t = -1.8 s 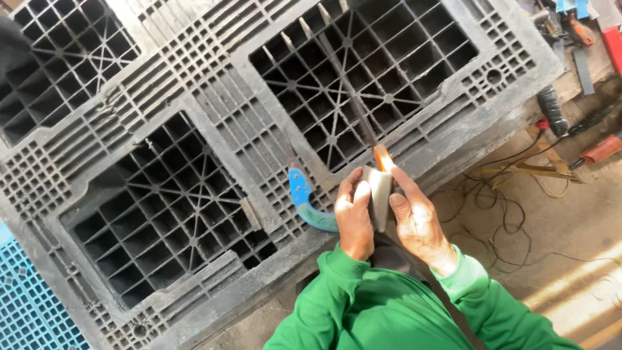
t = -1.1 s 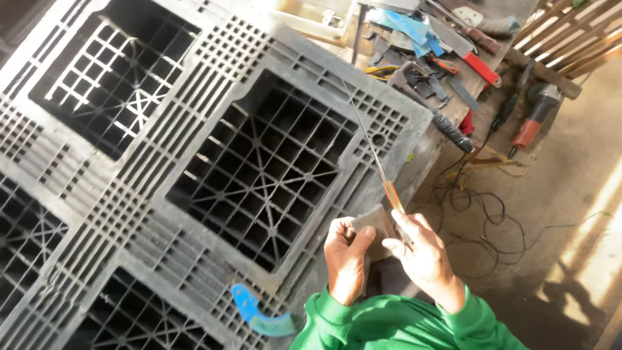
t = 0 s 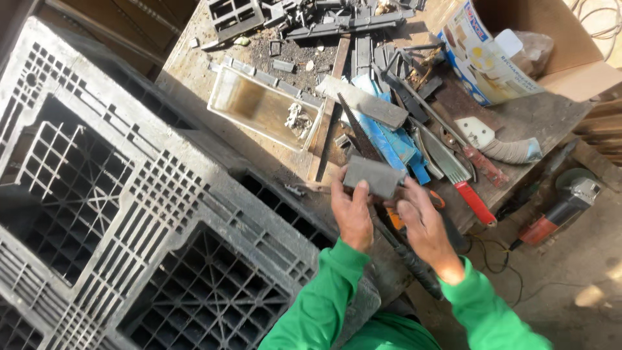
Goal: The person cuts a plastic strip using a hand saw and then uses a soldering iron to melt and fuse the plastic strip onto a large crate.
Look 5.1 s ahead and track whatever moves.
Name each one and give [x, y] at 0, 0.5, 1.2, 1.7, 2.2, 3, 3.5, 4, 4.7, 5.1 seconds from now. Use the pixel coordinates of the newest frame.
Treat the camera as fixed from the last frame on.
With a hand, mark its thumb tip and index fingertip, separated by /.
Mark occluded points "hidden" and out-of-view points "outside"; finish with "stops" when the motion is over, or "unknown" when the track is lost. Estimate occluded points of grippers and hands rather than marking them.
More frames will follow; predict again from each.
orange-handled hand saw: [392, 214] [371, 246] hidden hidden hidden hidden hidden hidden hidden hidden
flat grey plastic piece: [374, 176] [314, 134] hidden hidden hidden hidden hidden hidden hidden hidden
left hand: [363, 183]/[351, 165] [343, 176]/[325, 155] outside outside outside outside outside outside outside outside
right hand: [403, 205]/[403, 179] [356, 161]/[355, 143] outside outside outside outside outside outside outside outside

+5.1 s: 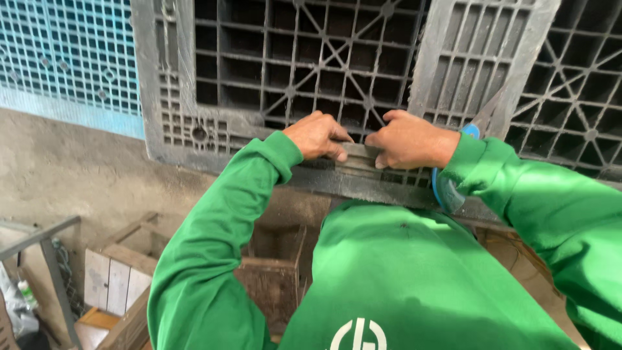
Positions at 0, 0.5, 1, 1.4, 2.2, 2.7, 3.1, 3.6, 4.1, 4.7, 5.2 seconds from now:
small ribbed grey plastic strip: [359, 159] [355, 158] [355, 157] [348, 157] [349, 156] [363, 158] [387, 162] [388, 158] [383, 158] [376, 177] [368, 172]
blue-handled hand saw: [470, 132] [470, 132] [470, 132] [470, 132] [470, 132] [470, 132] [470, 132] [470, 132] [470, 132] [462, 153] [489, 260]
left hand: [343, 161]/[347, 142] [343, 166]/[341, 145] [346, 166]/[339, 149] [338, 168]/[340, 151] [349, 162]/[339, 154] [348, 163]/[347, 147] [372, 171]/[373, 159] [373, 170]/[372, 161] [378, 173]/[372, 163] [388, 155]/[358, 162] [381, 153]/[367, 158]
right hand: [379, 170]/[372, 150] [363, 161]/[368, 152] [365, 161]/[374, 156] [352, 161]/[355, 151] [353, 159]/[358, 153] [368, 125]/[358, 120] [399, 157]/[390, 144] [394, 158]/[391, 149] [393, 147]/[388, 134] [436, 211]/[451, 165] [518, 303]/[520, 266]

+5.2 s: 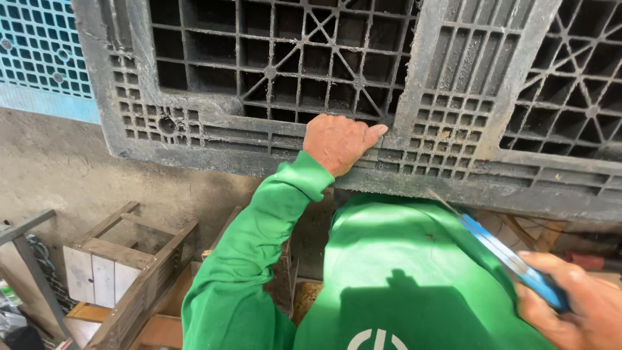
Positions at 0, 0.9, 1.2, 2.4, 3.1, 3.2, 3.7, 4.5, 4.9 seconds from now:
blue-handled hand saw: [491, 243] [415, 202] [377, 175] [444, 229] [464, 187] [472, 184] [470, 181] [458, 179] [478, 179]
left hand: [377, 133]/[361, 138] [386, 128]/[353, 141] [384, 127]/[353, 142] [380, 128]/[349, 137] [376, 122]/[369, 121] [369, 106]/[366, 121] [350, 114]/[351, 122] [348, 122]/[348, 131] [350, 123]/[343, 125]
right hand: [522, 289]/[526, 251] [458, 254]/[428, 206] [415, 215]/[386, 181] [497, 269]/[466, 225] [483, 233]/[490, 195] [487, 227]/[497, 191] [484, 228]/[496, 192] [465, 220]/[482, 188] [471, 219]/[498, 192]

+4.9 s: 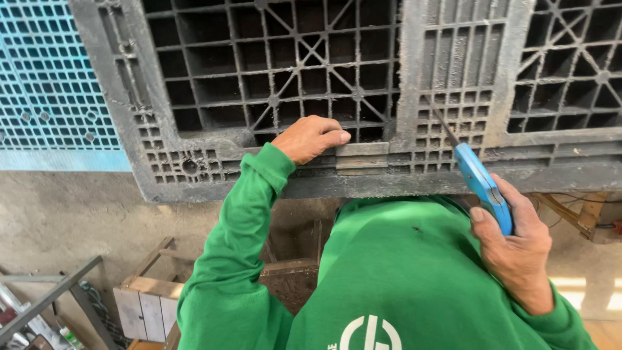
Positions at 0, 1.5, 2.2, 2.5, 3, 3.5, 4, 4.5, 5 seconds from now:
small ribbed grey plastic strip: [363, 158] [355, 171] hidden hidden hidden hidden hidden hidden hidden
blue-handled hand saw: [473, 170] [450, 133] outside stops
soldering iron with green collar: hidden hidden hidden [580, 210] [580, 210] [580, 210] [580, 210] [580, 210] [596, 189]
left hand: [345, 137]/[341, 140] [378, 161]/[365, 149] [496, 166]/[500, 150] [611, 221]/[619, 203] outside outside outside outside outside
right hand: [476, 209]/[497, 179] [436, 179]/[448, 148] [477, 177]/[491, 157] [603, 223]/[619, 212] outside outside outside outside [593, 189]/[588, 199]

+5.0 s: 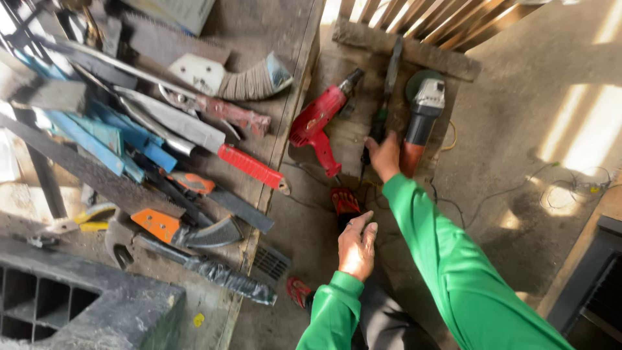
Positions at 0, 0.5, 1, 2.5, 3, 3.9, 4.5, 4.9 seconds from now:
soldering iron with green collar: [382, 111] [394, 140] [354, 335] outside outside outside stops
left hand: [374, 223]/[371, 211] [382, 237]/[380, 224] outside outside outside outside outside outside
right hand: [367, 137]/[392, 127] [382, 172]/[390, 166] outside outside outside outside outside outside

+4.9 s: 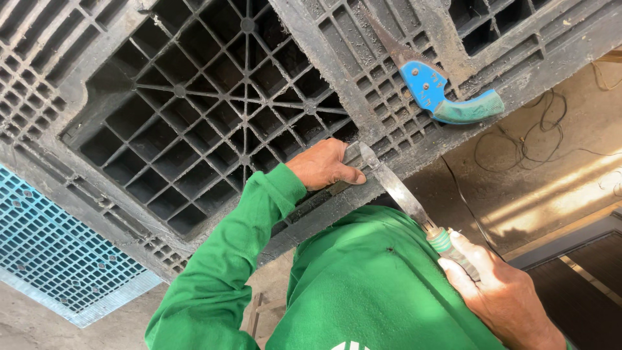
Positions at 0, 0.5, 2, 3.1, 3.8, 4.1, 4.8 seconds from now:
soldering iron with green collar: [430, 227] [430, 229] [431, 230] [432, 227] [433, 225] [434, 224] [448, 216]
left hand: [361, 181]/[356, 176] [361, 183]/[352, 180] [361, 167]/[347, 172] [362, 186]/[363, 176] [359, 183]/[352, 179] [360, 182]/[347, 182] [356, 183]/[344, 178]
right hand: [453, 275]/[443, 256] [455, 271]/[444, 255] [443, 266]/[457, 236] [447, 264]/[454, 238] [447, 259]/[459, 232] [444, 262]/[452, 243] [440, 253]/[453, 231]

